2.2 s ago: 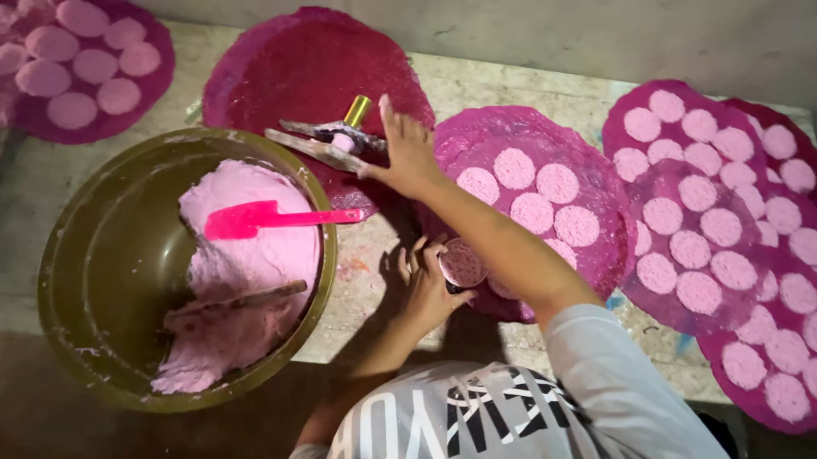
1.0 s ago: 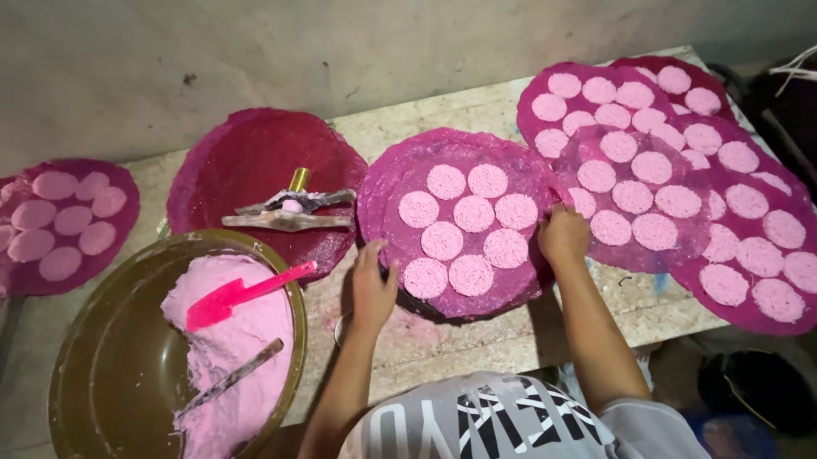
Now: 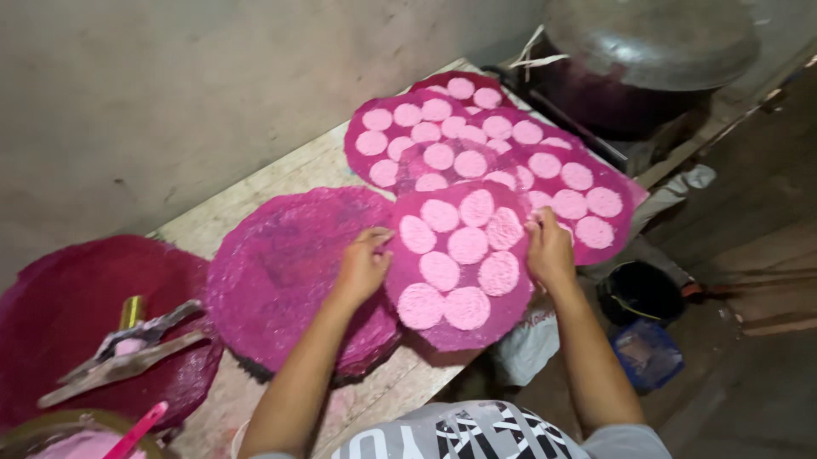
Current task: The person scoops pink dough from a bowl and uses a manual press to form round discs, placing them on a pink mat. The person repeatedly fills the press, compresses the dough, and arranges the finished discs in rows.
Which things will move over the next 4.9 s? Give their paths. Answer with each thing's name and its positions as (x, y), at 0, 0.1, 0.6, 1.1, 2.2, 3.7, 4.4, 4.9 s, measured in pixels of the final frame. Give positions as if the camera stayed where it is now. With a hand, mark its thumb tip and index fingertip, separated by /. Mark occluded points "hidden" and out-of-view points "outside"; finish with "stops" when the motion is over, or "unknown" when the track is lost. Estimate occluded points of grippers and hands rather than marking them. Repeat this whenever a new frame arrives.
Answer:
metal press barrel with brass nozzle: (130, 335) (130, 335) (130, 335) (130, 335) (276, 274) (259, 350) (254, 341) (355, 272)
press plunger with white piston: (130, 363) (130, 363) (130, 363) (130, 363) (284, 254) (259, 328) (255, 321) (360, 255)
white ring mold: (265, 433) (265, 433) (265, 433) (265, 433) (265, 433) (265, 433) (265, 433) (305, 344)
pink mat with nine dough discs: (460, 261) (486, 249) (521, 241) stops
left hand: (388, 253)/(392, 233) (419, 239)/(424, 221) (417, 230)/(414, 206) outside (231, 343)/(216, 331) (161, 346)/(187, 347) (135, 347)/(167, 343) (306, 377)/(247, 333)
right hand: (530, 219)/(534, 216) (560, 218)/(566, 213) (594, 237)/(611, 232) (309, 286)/(300, 260) (331, 274)/(340, 289) (287, 314)/(325, 323) (293, 303)/(315, 307) (400, 284)/(386, 308)

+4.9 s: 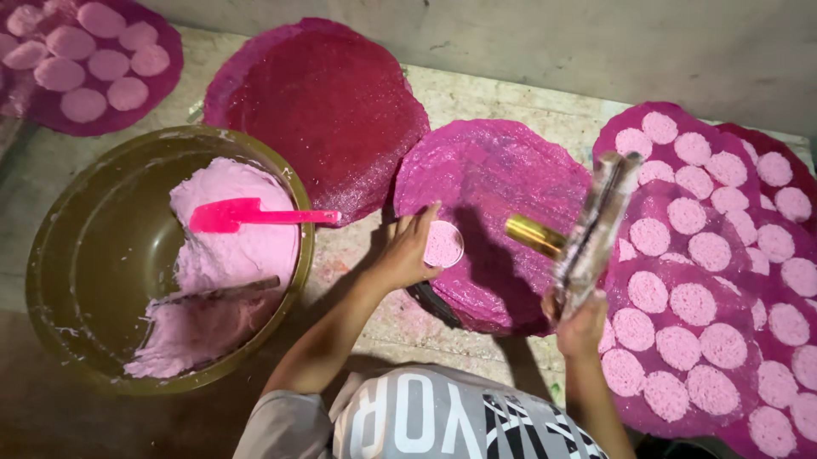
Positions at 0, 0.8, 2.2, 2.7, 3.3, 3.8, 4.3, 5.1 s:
metal press barrel with brass nozzle: (571, 242) (512, 444) outside (40, 376) outside outside outside outside
press plunger with white piston: (597, 236) outside (65, 292) (106, 287) outside outside outside outside
white ring mold: (440, 244) (448, 200) stops
flat dough scraping stick: (217, 292) (217, 292) (217, 292) (217, 292) (217, 292) (217, 292) (203, 293) (196, 292)
left hand: (440, 274)/(433, 201) outside/(574, 429) outside/(60, 380) (25, 404)/(117, 370) (19, 342)/(2, 336) (34, 315)/(20, 313) (1, 314)/outside (3, 317)/outside
right hand: (602, 290)/(554, 290) (614, 454)/(598, 369) (148, 338)/(143, 313) (165, 344)/(170, 337) (329, 321)/(317, 281) (228, 263)/(222, 249) (209, 305)/(190, 293) (214, 318)/(213, 309)

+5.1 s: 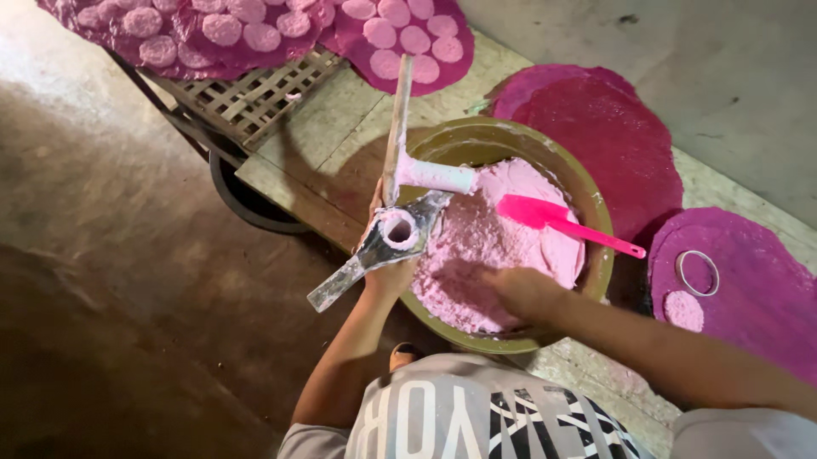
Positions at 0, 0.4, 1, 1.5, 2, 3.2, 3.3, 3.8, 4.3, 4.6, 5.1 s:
metal press barrel with brass nozzle: (394, 231) (400, 215) (444, 238) (410, 189) (417, 187) (440, 242) (433, 250) (442, 246) (433, 230) (420, 241) (428, 241)
press plunger with white piston: (408, 171) (419, 154) (482, 200) (437, 124) (433, 118) (486, 202) (478, 212) (489, 199) (465, 180) (479, 187) (478, 189)
flat dough scraping stick: (513, 268) (536, 269) (546, 254) (467, 249) (464, 257) (549, 269) (557, 270) (560, 270) (574, 269) (587, 242) (577, 244)
left hand: (420, 230)/(402, 205) (426, 211)/(404, 178) (471, 236)/(460, 200) (429, 190)/(409, 147) (442, 195)/(433, 157) (465, 259)/(459, 200) (452, 266)/(449, 222) (464, 257)/(455, 191) (452, 240)/(444, 186) (448, 248)/(444, 192) (442, 240)/(443, 214)
right hand: (502, 295)/(497, 286) (582, 288)/(552, 270) (547, 275)/(520, 244) (507, 296)/(498, 261) (504, 293)/(493, 259) (529, 269)/(508, 245) (537, 284)/(520, 259) (538, 286)/(519, 257) (560, 283)/(536, 250) (596, 266)/(559, 239) (575, 272)/(551, 241)

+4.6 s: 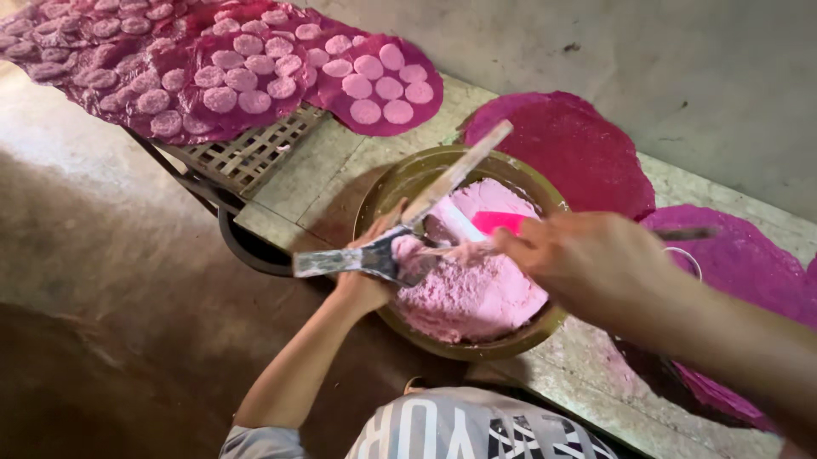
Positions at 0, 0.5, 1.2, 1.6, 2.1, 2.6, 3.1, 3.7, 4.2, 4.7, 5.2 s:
metal press barrel with brass nozzle: (389, 256) (398, 256) (379, 204) (399, 199) (392, 202) (563, 330) (778, 422) (791, 351) outside outside outside
press plunger with white piston: (437, 200) (438, 203) (395, 146) (408, 131) (408, 119) (699, 302) outside outside outside outside outside
white ring mold: (682, 264) (682, 264) (682, 264) (682, 264) (682, 264) (682, 264) (682, 264) (682, 264) (682, 264) (729, 291) (782, 277)
flat dough scraping stick: (555, 242) (548, 245) (447, 276) (448, 267) (519, 260) (502, 282) (485, 304) stops
round magenta mat: (730, 293) (730, 293) (730, 293) (730, 293) (730, 293) (730, 293) (730, 293) (778, 311) (767, 299) outside outside
left hand: (415, 260)/(406, 209) (412, 253)/(409, 229) (403, 217)/(384, 177) (419, 203)/(405, 170) (403, 187)/(383, 152) (561, 357)/(581, 333) (772, 455)/(773, 412) (724, 266)/(710, 232) (670, 303)/(657, 279) (713, 322)/(728, 301) (794, 218)/outside
right hand: (541, 257)/(507, 237) (524, 266)/(501, 240) (478, 296)/(463, 264) (475, 291)/(463, 263) (561, 282)/(536, 264) (772, 288)/(746, 210) outside outside/(807, 405) outside outside outside

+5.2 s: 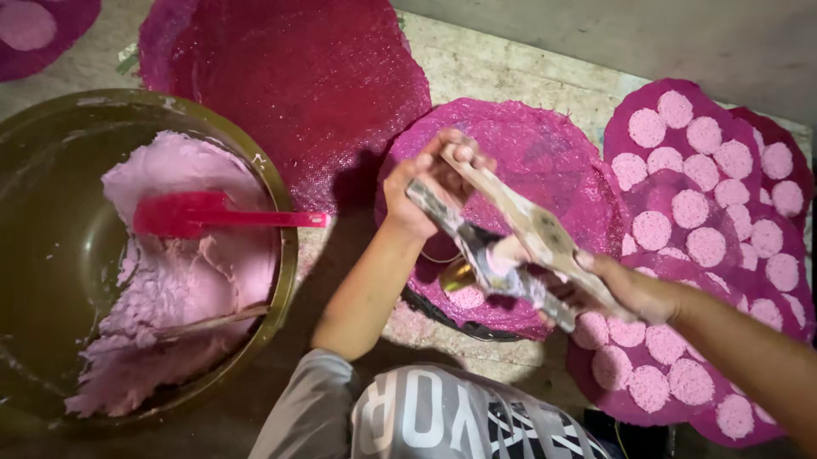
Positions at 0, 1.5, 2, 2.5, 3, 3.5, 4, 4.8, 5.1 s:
metal press barrel with brass nozzle: (483, 259) (446, 209) (424, 196) (551, 233) (594, 244) (471, 221) (434, 181) (439, 174) (442, 155)
press plunger with white piston: (536, 236) (484, 196) (467, 206) (600, 260) (637, 274) (503, 202) (461, 162) (463, 159) (466, 141)
white ring mold: (440, 240) (440, 240) (440, 240) (439, 239) (443, 182) stops
left hand: (418, 164)/(452, 143) (380, 112)/(399, 117) (365, 113)/(404, 106) (435, 270)/(424, 194) (440, 212)/(431, 133) (402, 112)/(456, 116) (353, 96)/(377, 117) (373, 89)/(389, 108) (372, 72)/(393, 94)
right hand: (572, 253)/(534, 284) (512, 214)/(506, 246) (497, 234)/(483, 222) (602, 316)/(553, 270) (637, 334)/(582, 274) (537, 221)/(519, 259) (489, 171)/(500, 213) (496, 168)/(504, 204) (499, 154)/(500, 178)

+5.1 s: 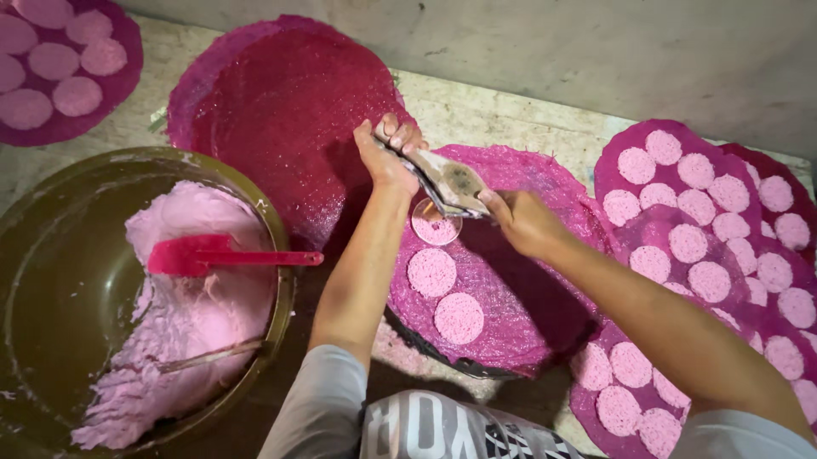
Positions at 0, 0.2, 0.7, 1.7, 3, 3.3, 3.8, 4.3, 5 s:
metal press barrel with brass nozzle: (437, 194) (442, 196) (519, 214) (613, 323) outside outside (43, 399) (38, 398) (21, 403)
press plunger with white piston: (458, 181) (464, 183) (550, 220) (627, 338) outside outside (44, 372) (46, 374) (21, 376)
white ring mold: (437, 221) (437, 221) (440, 227) (464, 205) stops
left hand: (370, 121)/(389, 140) (374, 126)/(392, 144) (450, 249)/(419, 193) (597, 401)/(629, 344) outside outside/(20, 450) (49, 443)/(92, 388) (50, 449)/(84, 393) (44, 442)/(66, 406)
right hand: (489, 192)/(493, 214) (488, 195)/(493, 210) (569, 276)/(527, 271) (623, 356)/(584, 389) outside outside outside outside (8, 456)/outside

